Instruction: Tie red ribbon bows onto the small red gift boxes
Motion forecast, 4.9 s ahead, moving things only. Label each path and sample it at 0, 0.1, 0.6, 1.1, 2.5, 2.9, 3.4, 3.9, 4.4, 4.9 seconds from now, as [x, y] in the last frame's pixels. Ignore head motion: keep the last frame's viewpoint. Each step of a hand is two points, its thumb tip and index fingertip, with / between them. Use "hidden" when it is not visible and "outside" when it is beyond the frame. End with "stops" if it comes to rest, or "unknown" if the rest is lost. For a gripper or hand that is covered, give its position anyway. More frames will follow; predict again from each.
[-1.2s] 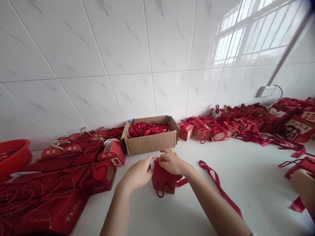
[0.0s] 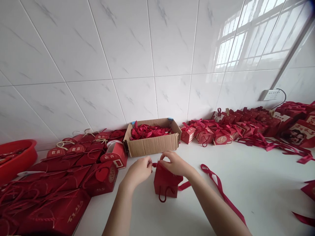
small red gift box with cord handles: [166, 181] [166, 179] [165, 179] [165, 179] [166, 182] [165, 183] [164, 188] [168, 196] [168, 197] [168, 203]
red satin ribbon: [183, 186] [181, 187] [180, 184] [175, 168] [178, 162] [177, 160] [176, 163] [181, 171] [182, 172] [182, 177]
left hand: [149, 165]/[150, 169] [141, 169]/[142, 171] [156, 164]/[158, 166] [154, 168]/[146, 171] [143, 151]/[140, 158] [145, 151]/[148, 147] [147, 153]/[149, 146] [152, 163]/[150, 158] [147, 154]/[148, 152] [146, 159]/[144, 158]
right hand: [163, 161]/[161, 162] [173, 157]/[168, 155] [178, 172]/[177, 173] [182, 174]/[180, 170] [197, 146]/[193, 153] [203, 136]/[189, 136] [190, 144]/[190, 139] [194, 148]/[192, 145] [196, 149]/[194, 146] [197, 150]/[201, 146]

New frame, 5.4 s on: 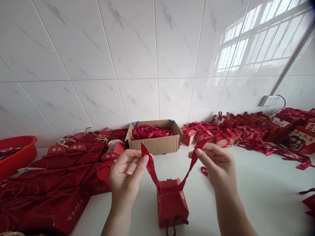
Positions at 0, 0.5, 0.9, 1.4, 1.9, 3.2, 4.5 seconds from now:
red satin ribbon: [185, 178] [183, 179] [183, 179] [184, 177] [185, 178] [171, 176] [175, 198]
left hand: [146, 157]/[142, 157] [139, 156]/[133, 158] [136, 155]/[129, 158] [137, 155]/[129, 155] [141, 154]/[135, 154] [164, 161]/[161, 154] [153, 193]/[153, 186]
right hand: [196, 152]/[199, 152] [193, 149]/[196, 156] [199, 148]/[200, 151] [200, 147]/[201, 153] [204, 146]/[203, 153] [178, 168]/[167, 174] [189, 191]/[187, 180]

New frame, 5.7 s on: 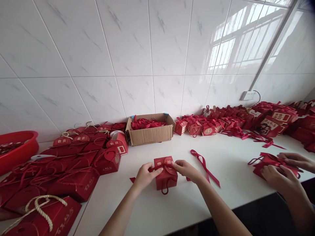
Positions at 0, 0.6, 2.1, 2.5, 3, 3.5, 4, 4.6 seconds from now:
small red gift box with cord handles: [165, 173] [167, 176] [169, 180] [170, 180] [169, 183] [169, 181] [170, 180] [168, 187]
red satin ribbon: [165, 168] [167, 169] [168, 157] [168, 162] [167, 166] [167, 164] [168, 163] [171, 179]
left hand: [162, 168]/[153, 172] [163, 170]/[152, 173] [168, 155]/[171, 155] [164, 164]/[163, 166] [164, 168]/[166, 168] [166, 165]/[167, 167] [165, 164]/[167, 164] [165, 175]/[168, 176]
right hand: [172, 163]/[178, 171] [173, 168]/[172, 170] [167, 166]/[169, 174] [169, 161]/[174, 161] [167, 170]/[163, 166] [173, 166]/[167, 167] [168, 170]/[169, 176] [176, 171]/[173, 162]

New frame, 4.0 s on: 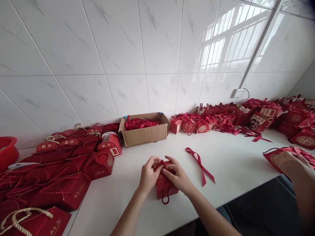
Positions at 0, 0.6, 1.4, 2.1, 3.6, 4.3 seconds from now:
small red gift box with cord handles: [166, 182] [164, 190] [163, 194] [163, 192] [164, 191] [167, 190]
red satin ribbon: [163, 165] [167, 181] [167, 183] [164, 186] [167, 181] [166, 181]
left hand: [161, 166]/[162, 165] [160, 177]/[164, 178] [159, 178]/[164, 179] [156, 183]/[158, 180] [163, 177]/[164, 174] [158, 174]/[159, 179]
right hand: [164, 172]/[165, 178] [172, 173]/[168, 163] [168, 171]/[163, 166] [174, 181]/[162, 189] [174, 167]/[176, 167] [175, 168]/[177, 170]

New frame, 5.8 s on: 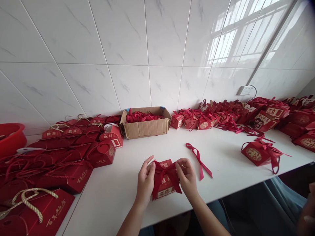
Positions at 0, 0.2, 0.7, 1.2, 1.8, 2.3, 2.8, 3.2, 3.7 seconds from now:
small red gift box with cord handles: [165, 180] [166, 179] [168, 173] [174, 140] [178, 124] [176, 121] [180, 121] stops
red satin ribbon: [164, 172] [165, 171] [168, 166] [175, 134] [178, 119] [177, 116] [180, 117] stops
red satin ribbon: [199, 161] [199, 161] [199, 161] [199, 161] [199, 161] [199, 161] [199, 161] [198, 132] [168, 167]
left hand: [155, 162]/[154, 157] [154, 162]/[153, 157] [154, 157]/[155, 151] [156, 153]/[154, 148] [158, 153]/[155, 150] [156, 154]/[155, 151] [156, 155]/[154, 152] [157, 155]/[155, 151] [166, 164]/[169, 163]
right hand: [177, 163]/[177, 165] [177, 164]/[178, 166] [170, 189]/[176, 157] unknown

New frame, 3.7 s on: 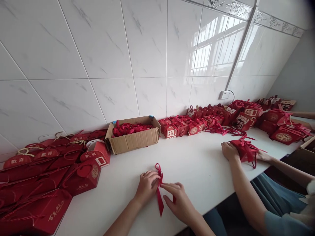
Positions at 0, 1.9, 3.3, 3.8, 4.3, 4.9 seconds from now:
red satin ribbon: [158, 185] hidden [171, 193] [166, 192] [164, 214] [163, 203]
small red gift box with heart-shaped flap: [82, 177] [140, 181] [159, 199] [159, 199] [156, 197] [154, 199]
left hand: [158, 179]/[162, 177] [138, 186]/[134, 180] [150, 191]/[156, 188] [153, 191]/[159, 189] [149, 184]/[153, 184] [147, 187]/[149, 182]

